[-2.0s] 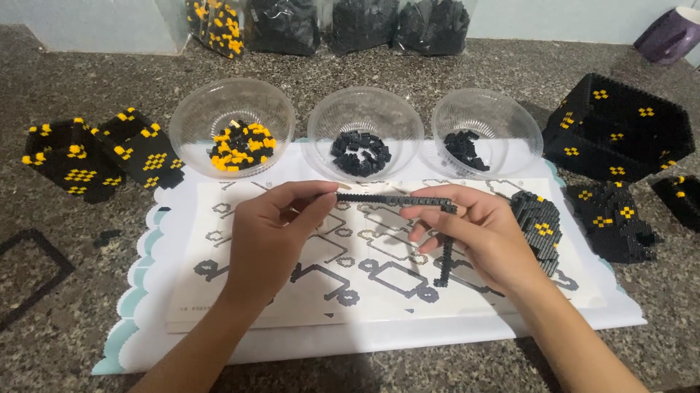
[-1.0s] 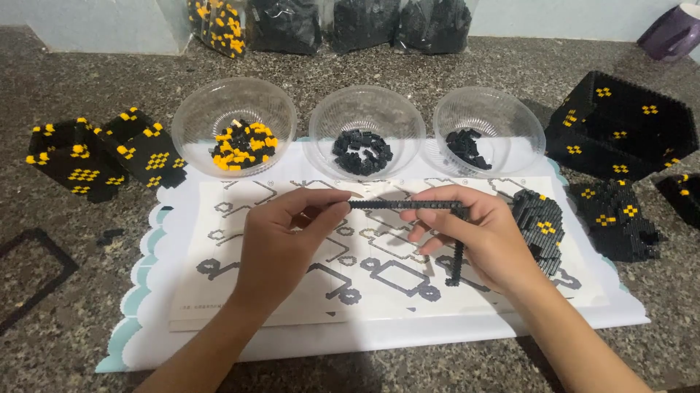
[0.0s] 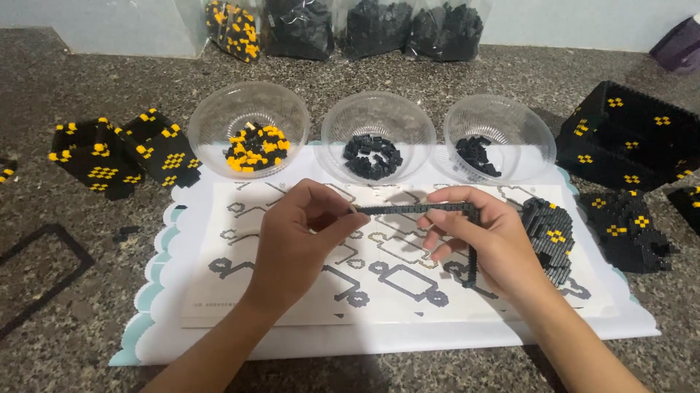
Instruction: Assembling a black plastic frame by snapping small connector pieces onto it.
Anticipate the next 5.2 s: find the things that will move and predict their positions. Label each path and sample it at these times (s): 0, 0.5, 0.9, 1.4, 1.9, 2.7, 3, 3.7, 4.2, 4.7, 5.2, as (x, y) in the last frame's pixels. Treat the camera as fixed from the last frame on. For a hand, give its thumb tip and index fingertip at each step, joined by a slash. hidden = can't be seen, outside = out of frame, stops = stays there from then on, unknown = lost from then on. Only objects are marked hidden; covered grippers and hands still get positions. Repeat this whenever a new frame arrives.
black L-shaped brick frame piece: (442, 207) (442, 213) (433, 214) (435, 212) (431, 210) (430, 210) (432, 210) (422, 215) stops
left hand: (364, 220)/(345, 215) (369, 233)/(349, 236) (366, 228)/(362, 210) (350, 228)/(359, 194) (315, 216)/(321, 219) (302, 216)/(315, 205) (309, 219)/(320, 204) (340, 215)/(344, 217) (340, 213)/(341, 216) (339, 215)/(337, 222) (336, 214)/(334, 220)
right hand: (435, 215)/(427, 204) (421, 221)/(428, 199) (416, 223)/(432, 201) (425, 216)/(433, 222) (430, 215)/(438, 224) (429, 213)/(439, 223) (430, 215)/(440, 223) (430, 220)/(436, 227) (429, 222)/(428, 228) (436, 217)/(428, 231) (457, 215)/(431, 218)

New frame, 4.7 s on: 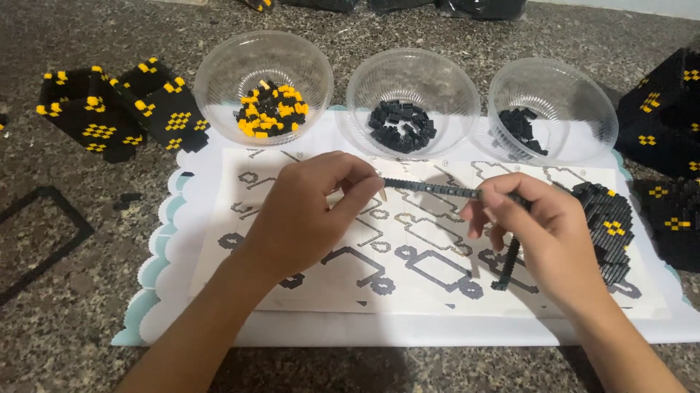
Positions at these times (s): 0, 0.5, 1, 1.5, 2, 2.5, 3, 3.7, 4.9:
black L-shaped brick frame piece: (472, 193) (475, 192) (473, 194) (475, 189) (479, 187) (484, 183) (482, 182) (458, 177) (445, 180)
left hand: (377, 184)/(372, 192) (373, 182)/(369, 190) (371, 181)/(369, 188) (373, 182)/(369, 192) (374, 181)/(371, 188) (373, 179)/(370, 187) (373, 182)/(373, 189) (359, 168)/(359, 184) (272, 141)/(287, 133)
right hand: (489, 193)/(475, 208) (513, 191)/(479, 193) (492, 193)/(476, 194) (497, 190)/(487, 186) (498, 188)/(489, 184) (500, 189)/(492, 175) (501, 189)/(486, 179) (506, 166)/(470, 170) (487, 190)/(479, 172)

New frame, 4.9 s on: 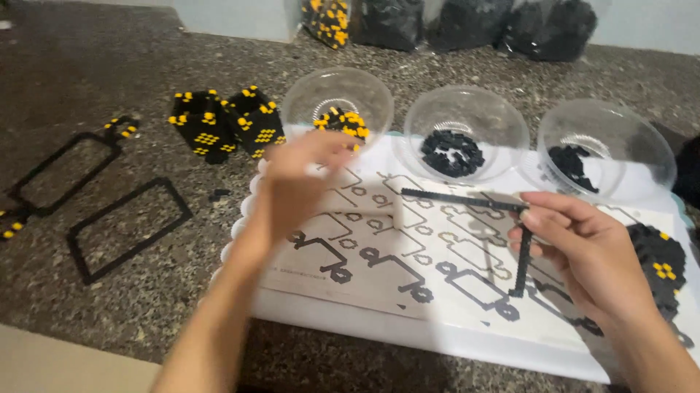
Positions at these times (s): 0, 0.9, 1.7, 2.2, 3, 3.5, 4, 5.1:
black L-shaped brick frame piece: (490, 204) (517, 191) (545, 179) (540, 173) (533, 171) (529, 170) stops
black rectangular brick frame: (128, 229) (258, 139) (496, 211) (490, 202) stops
left hand: (346, 155)/(357, 150) (178, 91)/(158, 67) (436, 162)/(445, 158) (427, 154)/(434, 146) (423, 153)/(431, 143) stops
right hand: (531, 218)/(524, 200) (560, 211)/(558, 189) (585, 191)/(595, 174) (577, 189)/(589, 168) (572, 186)/(585, 169) (568, 187)/(579, 170) (567, 189)/(575, 172) (562, 188)/(576, 167)

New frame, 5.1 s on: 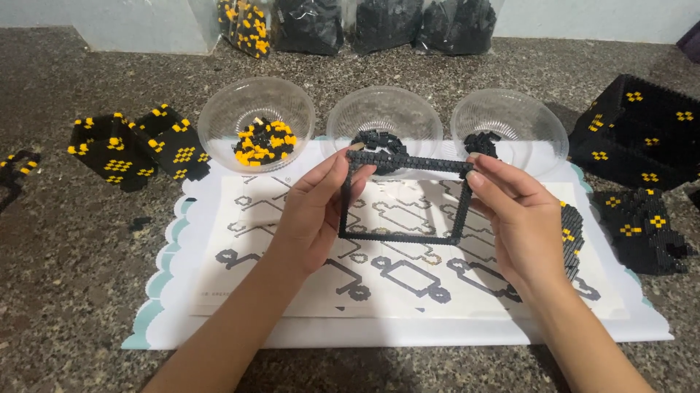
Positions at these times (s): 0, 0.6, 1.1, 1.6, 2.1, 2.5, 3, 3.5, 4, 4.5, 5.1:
black L-shaped brick frame piece: (440, 165) (446, 171) (455, 172) (457, 167) (452, 170) (450, 175) (427, 185) (429, 197) (430, 199) (439, 204) (438, 190)
black rectangular brick frame: (404, 199) (364, 198) (133, 259) (121, 252) (108, 245) stops
left hand: (339, 160)/(350, 147) (314, 147)/(331, 132) (93, 198)/(135, 198) (65, 140)/(47, 125) (296, 218)/(305, 209) (290, 211)/(286, 215) (359, 198)/(368, 177) (352, 192)/(357, 181) (364, 204)/(365, 188) (372, 211)/(376, 193) (350, 246)/(353, 249)
right hand: (470, 179)/(481, 157) (475, 187)/(478, 161) (480, 191)/(486, 174) (482, 186)/(488, 171) (479, 186)/(486, 171) (474, 188)/(480, 175) (466, 199)/(469, 182) (477, 204)/(464, 188) (469, 205)/(458, 204) (458, 214)/(452, 207) (460, 198)/(456, 208)

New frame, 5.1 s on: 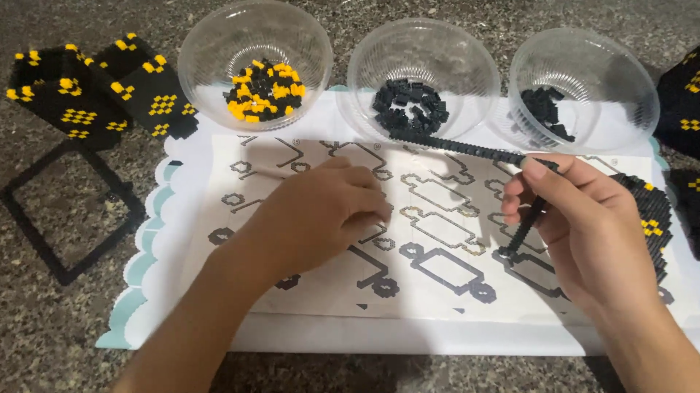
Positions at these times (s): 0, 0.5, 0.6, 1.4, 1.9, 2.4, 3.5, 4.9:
black L-shaped brick frame piece: (498, 155) (507, 157) (509, 157) (522, 156) (518, 157) (519, 158) (511, 163) (511, 163)
left hand: (377, 221)/(380, 225) (372, 216)/(376, 215) (371, 217)/(374, 215) (371, 206)/(373, 209) (366, 204)/(369, 209) (372, 206)/(376, 209) (356, 208)/(366, 215) (352, 203)/(367, 219)
right hand: (529, 167)/(520, 180) (531, 166)/(518, 166) (533, 164)/(521, 166) (540, 169)/(544, 156) (539, 169)/(545, 159) (539, 172)/(545, 162) (530, 173)/(525, 161) (521, 171)/(536, 167)

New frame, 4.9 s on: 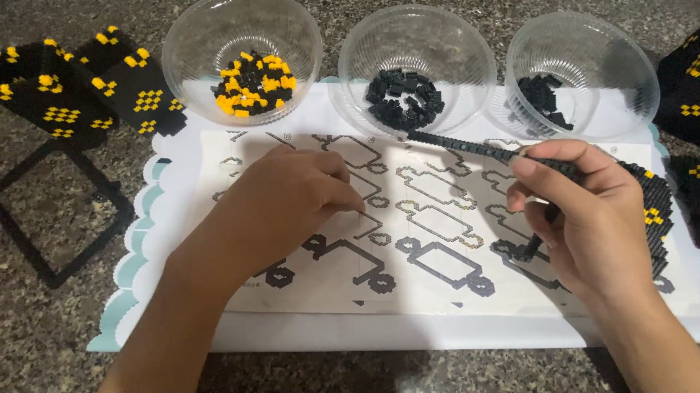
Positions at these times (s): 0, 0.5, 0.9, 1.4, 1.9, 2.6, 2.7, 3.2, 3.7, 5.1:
black L-shaped brick frame piece: (507, 156) (508, 155) (511, 156) (520, 153) (513, 144) (514, 145) (514, 146) (512, 146) (515, 146) (479, 191)
left hand: (344, 202)/(360, 217) (344, 202)/(354, 217) (335, 201)/(349, 214) (338, 203)/(351, 212) (339, 204)/(352, 211) (339, 200)/(354, 207) (338, 201)/(354, 207) (337, 194)/(347, 198) (332, 200)/(348, 204) (300, 172)/(303, 171)
right hand: (517, 165)/(533, 160) (519, 165)/(534, 160) (519, 165)/(548, 167) (518, 161)/(565, 169) (527, 163)/(523, 151) (527, 162)/(525, 156) (527, 161)/(525, 156) (525, 163)/(522, 155) (527, 163)/(523, 154) (464, 200)/(456, 187)

